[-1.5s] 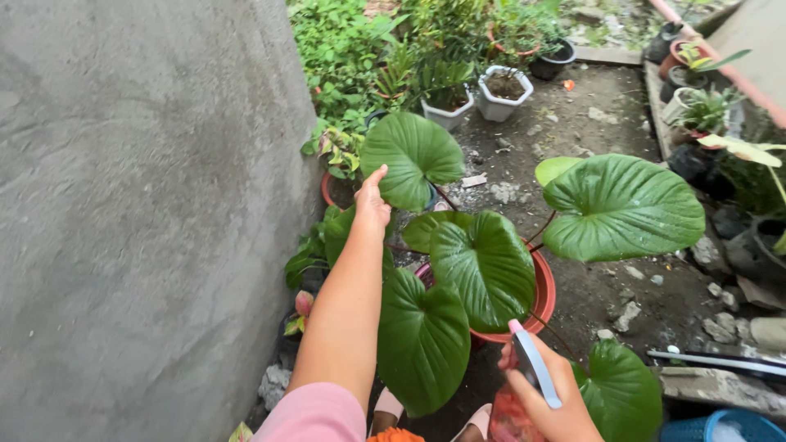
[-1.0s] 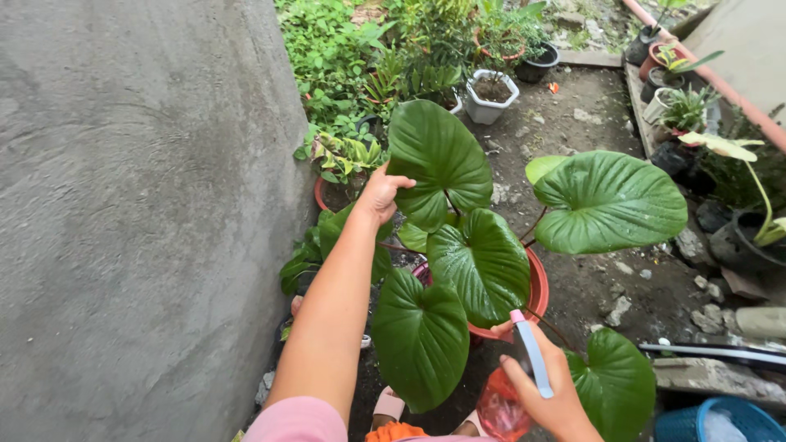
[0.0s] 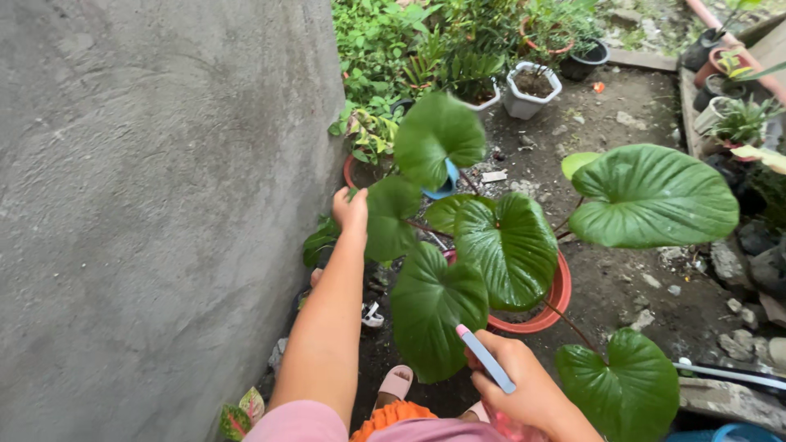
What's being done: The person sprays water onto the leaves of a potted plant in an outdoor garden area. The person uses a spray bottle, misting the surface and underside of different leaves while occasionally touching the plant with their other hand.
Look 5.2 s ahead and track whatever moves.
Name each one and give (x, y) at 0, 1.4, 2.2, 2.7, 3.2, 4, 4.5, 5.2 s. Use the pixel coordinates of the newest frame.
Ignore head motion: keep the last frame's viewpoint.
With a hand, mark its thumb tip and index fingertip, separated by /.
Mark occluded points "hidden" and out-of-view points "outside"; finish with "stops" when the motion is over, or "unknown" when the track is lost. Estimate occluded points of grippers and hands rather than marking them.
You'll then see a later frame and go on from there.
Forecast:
pink spray bottle: (497, 395) (515, 404) (507, 406) (513, 403) (545, 406) (552, 403) (566, 390) (574, 384)
large-leaved plant in red pot: (510, 252) (512, 253) (510, 250) (508, 250) (506, 253) (504, 256) (517, 259) (525, 257)
left hand: (365, 189)/(345, 186) (388, 220)/(384, 201) (390, 218)/(384, 195) (388, 217)/(383, 194) (377, 219)/(372, 198) (434, 199)/(405, 180) (496, 278)/(479, 237) (479, 307)/(474, 265)
right hand: (478, 378)/(476, 360) (502, 370)/(494, 350) (490, 373)/(482, 346) (502, 370)/(495, 328) (547, 364)/(545, 344) (539, 363)/(536, 353) (545, 353)/(540, 342) (553, 350)/(543, 333)

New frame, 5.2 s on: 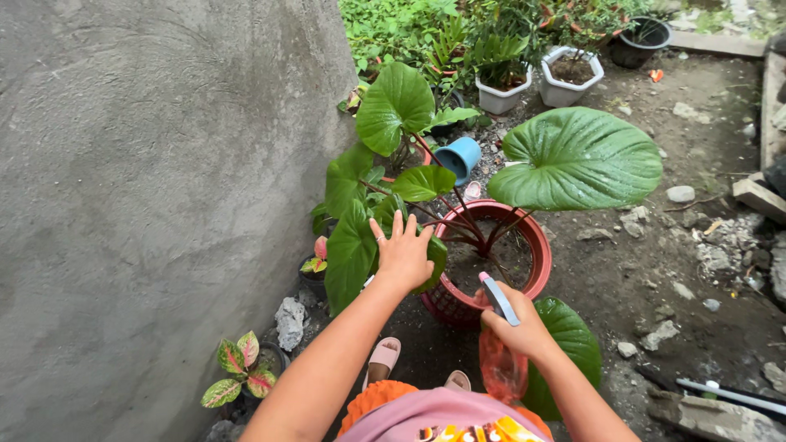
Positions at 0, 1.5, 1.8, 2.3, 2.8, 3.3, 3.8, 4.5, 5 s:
pink spray bottle: (501, 350) (465, 361) (472, 354) (482, 374) (478, 383) (477, 381) (492, 384) (502, 424) (561, 429)
left hand: (426, 268)/(428, 228) (413, 267)/(420, 226) (414, 268)/(422, 227) (421, 262)/(432, 213) (432, 262)/(442, 215) (448, 308)/(454, 266) (435, 312)/(437, 278) (456, 338)/(464, 309) (509, 350)/(508, 320)
right hand: (487, 316)/(481, 299) (456, 322)/(457, 313) (473, 317)/(473, 305) (489, 330)/(488, 327) (479, 338)/(483, 334) (479, 333)/(477, 335) (492, 334)/(491, 333) (501, 372)/(502, 361) (551, 381)/(541, 364)

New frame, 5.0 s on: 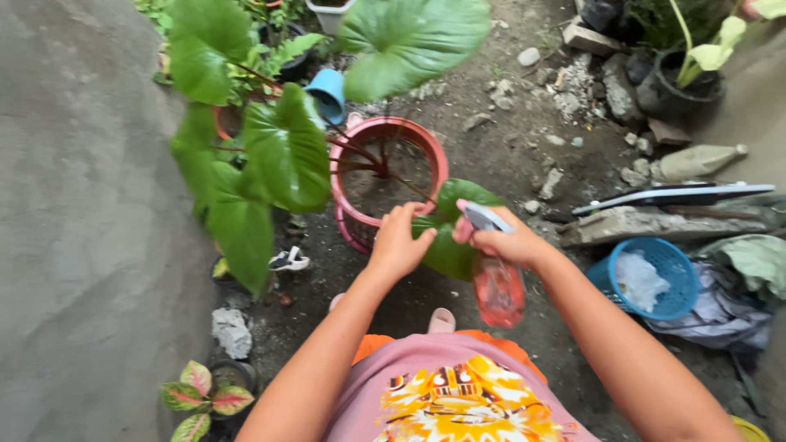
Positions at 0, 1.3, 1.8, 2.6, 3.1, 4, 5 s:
pink spray bottle: (496, 275) (496, 213) (488, 196) (540, 147) (583, 121) (534, 116) (557, 102)
left hand: (432, 234)/(421, 209) (498, 225)/(485, 191) (507, 217)/(490, 182) (569, 154)/(528, 134) (560, 122)/(536, 115) (560, 127)/(518, 112) (578, 112)/(551, 93)
right hand: (475, 242)/(462, 232) (485, 171)/(468, 161) (476, 163)/(459, 152) (519, 115)/(514, 107) (571, 82)/(545, 76) (517, 90)/(512, 78) (544, 63)/(521, 54)

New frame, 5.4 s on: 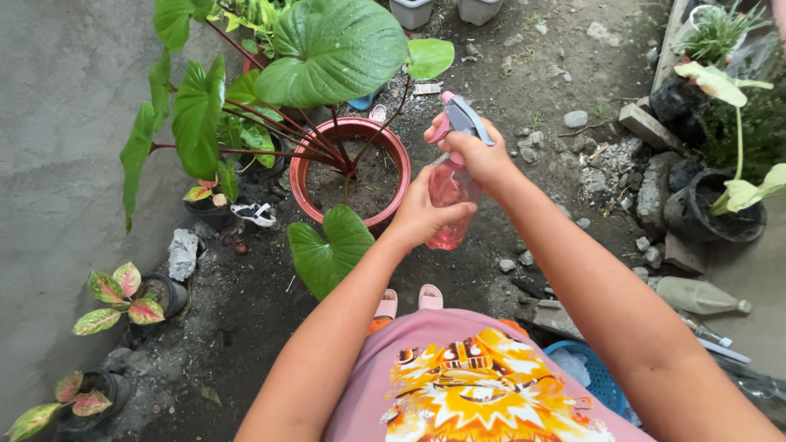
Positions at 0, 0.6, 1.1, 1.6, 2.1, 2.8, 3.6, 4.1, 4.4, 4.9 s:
pink spray bottle: (452, 187) (467, 258) (449, 268) (445, 274) (438, 268) (428, 251) (410, 256) (454, 267) (456, 270) (446, 274)
large-leaved plant in red pot: (336, 140) (336, 140) (325, 147) (324, 148) (321, 146) stops
left hand: (472, 210)/(453, 170) (369, 205)/(355, 193) (307, 234)/(295, 236) (320, 266)/(312, 268) (300, 260)/(292, 248) (245, 256)/(231, 252) (250, 262)/(236, 256) (256, 265)/(243, 260) (259, 269)/(245, 263) (265, 276)/(252, 270)
right hand: (449, 142)/(437, 125) (434, 234)/(432, 230) (418, 245)/(416, 238) (417, 247)/(414, 240) (411, 245)/(406, 237) (410, 224)/(400, 208) (391, 237)/(383, 223) (424, 241)/(422, 232) (425, 245)/(421, 237) (413, 251)/(413, 244)

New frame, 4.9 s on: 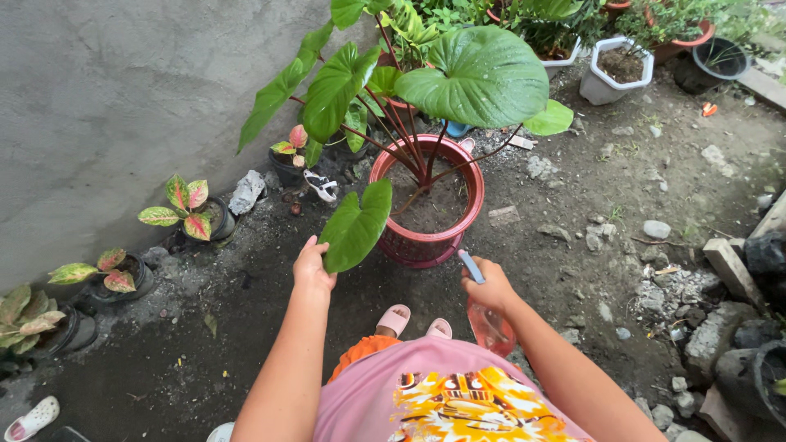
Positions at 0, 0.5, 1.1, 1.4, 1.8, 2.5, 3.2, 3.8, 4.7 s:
pink spray bottle: (488, 317) (500, 309) (525, 289) (512, 301) (486, 316) (489, 324) (524, 327) (499, 314) (475, 289)
left hand: (326, 245)/(316, 235) (339, 257)/(333, 246) (346, 247)/(349, 244) (349, 250)/(354, 249) (339, 264)/(339, 252) stops
right hand: (466, 282)/(467, 275) (490, 268)/(490, 265) (532, 247)/(535, 243) (500, 265)/(498, 251) (466, 283)/(465, 272) (468, 288)/(468, 279) (505, 288)/(507, 283) (478, 279)/(477, 271) (454, 260)/(451, 245)

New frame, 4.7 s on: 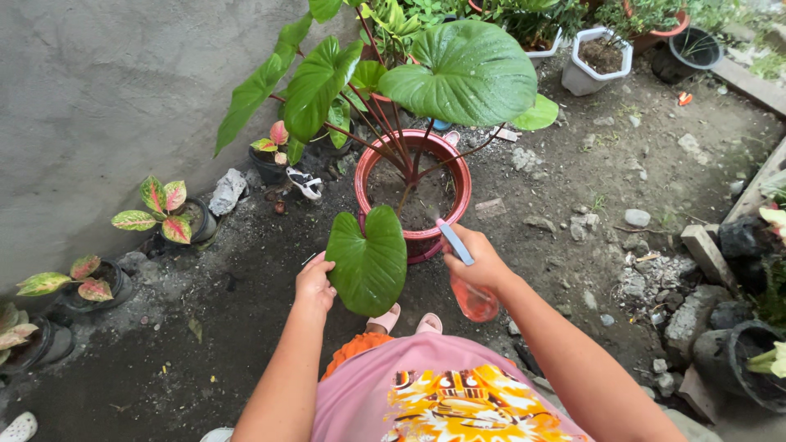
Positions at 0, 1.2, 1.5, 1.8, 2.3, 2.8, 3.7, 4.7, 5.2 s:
pink spray bottle: (470, 285) (481, 293) (468, 274) (450, 254) (443, 224) (436, 245) (481, 293) (496, 309) (530, 262)
large-leaved plant in red pot: (404, 150) (404, 148) (402, 148) (405, 144) (401, 148) (402, 145) (412, 147) (435, 150) (438, 155)
left hand: (332, 263)/(332, 250) (330, 263)/(329, 251) (331, 260)/(332, 247) (331, 256)/(332, 243) (329, 251)/(327, 238) (331, 242)/(330, 229) (381, 197)/(367, 174) (424, 206)/(421, 192) (529, 251)/(500, 204)
right hand: (449, 257)/(444, 241) (469, 258)/(465, 245) (458, 245)/(449, 221) (433, 225)/(427, 214) (435, 190)/(430, 175) (419, 215)/(412, 198) (475, 253)/(473, 241) (477, 269)/(476, 262) (497, 225)/(501, 212)

